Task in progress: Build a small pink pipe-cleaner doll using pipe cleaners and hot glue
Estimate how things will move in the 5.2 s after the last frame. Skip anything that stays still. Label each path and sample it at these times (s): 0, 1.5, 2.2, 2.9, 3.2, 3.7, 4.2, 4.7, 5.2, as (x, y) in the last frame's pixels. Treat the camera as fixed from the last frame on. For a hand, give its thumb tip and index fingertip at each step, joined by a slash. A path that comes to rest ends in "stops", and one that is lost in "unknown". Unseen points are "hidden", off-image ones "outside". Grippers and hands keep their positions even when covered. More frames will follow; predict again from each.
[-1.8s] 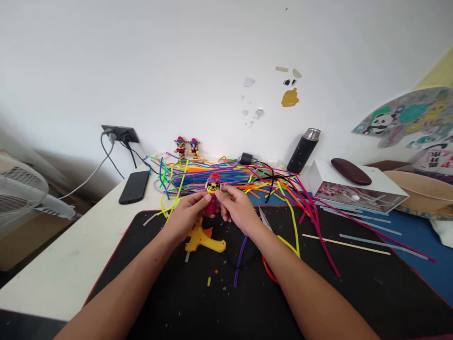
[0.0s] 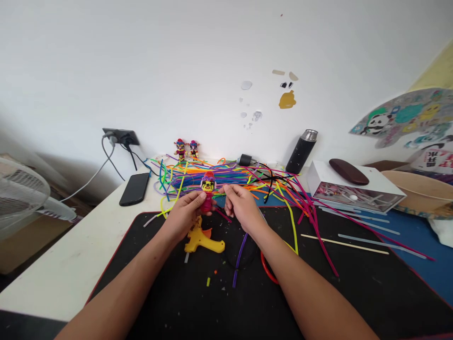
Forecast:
pink pipe-cleaner doll: (207, 193) (218, 201) (217, 202) (209, 194) (171, 175) (165, 172) (179, 176) (182, 178) (179, 176)
left hand: (209, 194)/(211, 198) (222, 206)/(219, 213) (220, 206)/(217, 214) (209, 196)/(212, 200) (172, 173)/(177, 178) (165, 171)/(169, 175) (181, 175)/(182, 179) (185, 179)/(185, 182) (180, 177)/(181, 181)
right hand: (222, 184)/(221, 194) (232, 175)/(224, 184) (227, 181)/(230, 193) (232, 177)/(228, 186) (244, 170)/(241, 181) (218, 185)/(223, 203) (212, 190)/(215, 202) (265, 193)/(270, 202) (281, 209)/(282, 211)

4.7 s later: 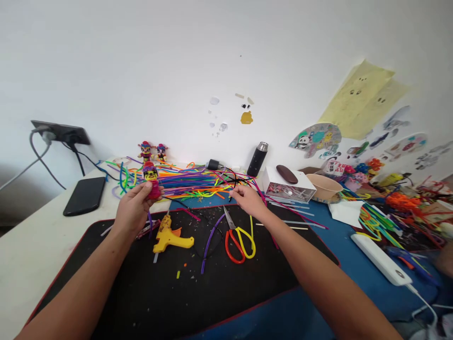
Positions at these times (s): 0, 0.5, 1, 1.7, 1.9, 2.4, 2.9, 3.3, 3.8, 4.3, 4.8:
pink pipe-cleaner doll: (151, 181) (148, 179) (149, 180) (155, 181) (156, 181) (158, 182) (161, 184) (164, 185) stops
left hand: (155, 182)/(154, 185) (150, 180)/(150, 184) (151, 181)/(152, 183) (156, 182)/(156, 185) (159, 184)/(159, 187) (158, 183)/(163, 187) (161, 183)/(166, 187) (163, 185)/(168, 189) (167, 185)/(171, 192) (167, 186)/(174, 193) (166, 185)/(170, 192)
right hand: (229, 192)/(234, 199) (242, 205)/(243, 207) (243, 210)/(244, 211) (236, 196)/(234, 192) (235, 194)/(233, 194) (232, 196)/(231, 197) (217, 199)/(215, 201) (213, 198)/(211, 199) (182, 199)/(187, 203) (179, 200)/(186, 205) (191, 202)/(198, 211)

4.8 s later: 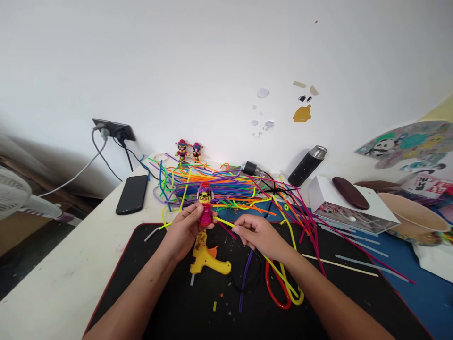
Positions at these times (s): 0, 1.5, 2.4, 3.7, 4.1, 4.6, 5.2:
pink pipe-cleaner doll: (205, 205) (216, 214) (214, 216) (214, 221) stops
left hand: (206, 206)/(209, 209) (215, 213)/(216, 219) (213, 214)/(216, 219) (212, 217)/(217, 222) (212, 217)/(217, 224) (210, 218)/(215, 220) (211, 218)/(215, 222)
right hand: (231, 227)/(237, 234) (221, 220)/(224, 227) (222, 216)/(229, 225) (219, 222)/(222, 219) (219, 222)/(223, 219) (218, 222)/(222, 222) (216, 223)/(222, 223)

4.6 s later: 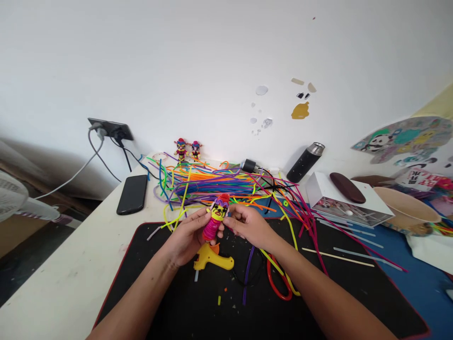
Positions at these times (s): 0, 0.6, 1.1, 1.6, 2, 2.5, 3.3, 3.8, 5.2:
left hand: (213, 215)/(217, 216) (214, 215)/(218, 218) (213, 217)/(219, 225) (213, 219)/(219, 228) (212, 218)/(217, 229) (213, 219)/(217, 227) (214, 210)/(220, 222) (220, 219)/(219, 217) (223, 219)/(219, 221)
right hand: (221, 219)/(224, 219) (219, 220)/(225, 220) (217, 226)/(218, 220) (218, 231)/(217, 226) (218, 231)/(217, 227) (217, 229)/(220, 225) (219, 224)/(225, 222) (220, 222)/(226, 221) (223, 222)/(225, 226)

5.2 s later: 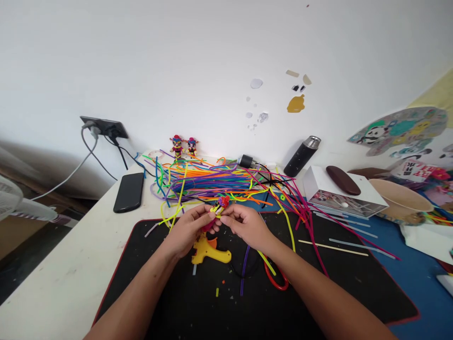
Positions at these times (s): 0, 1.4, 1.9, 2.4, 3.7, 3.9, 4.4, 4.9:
yellow pipe cleaner: (259, 252) (257, 259) (222, 215) (219, 216) (236, 224) (236, 224) (231, 221) (249, 251)
left hand: (219, 214)/(216, 216) (214, 213)/(215, 219) (213, 211)/(214, 217) (215, 212)/(218, 219) (220, 218)/(221, 221) (221, 217)/(221, 219) (225, 217)/(223, 221) (226, 220)/(225, 218)

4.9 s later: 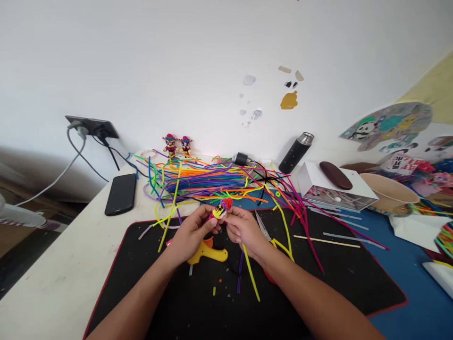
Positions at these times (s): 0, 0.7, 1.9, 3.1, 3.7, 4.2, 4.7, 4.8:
yellow pipe cleaner: (245, 249) (246, 250) (244, 249) (249, 257) (231, 226) (233, 224) (246, 251) (249, 254)

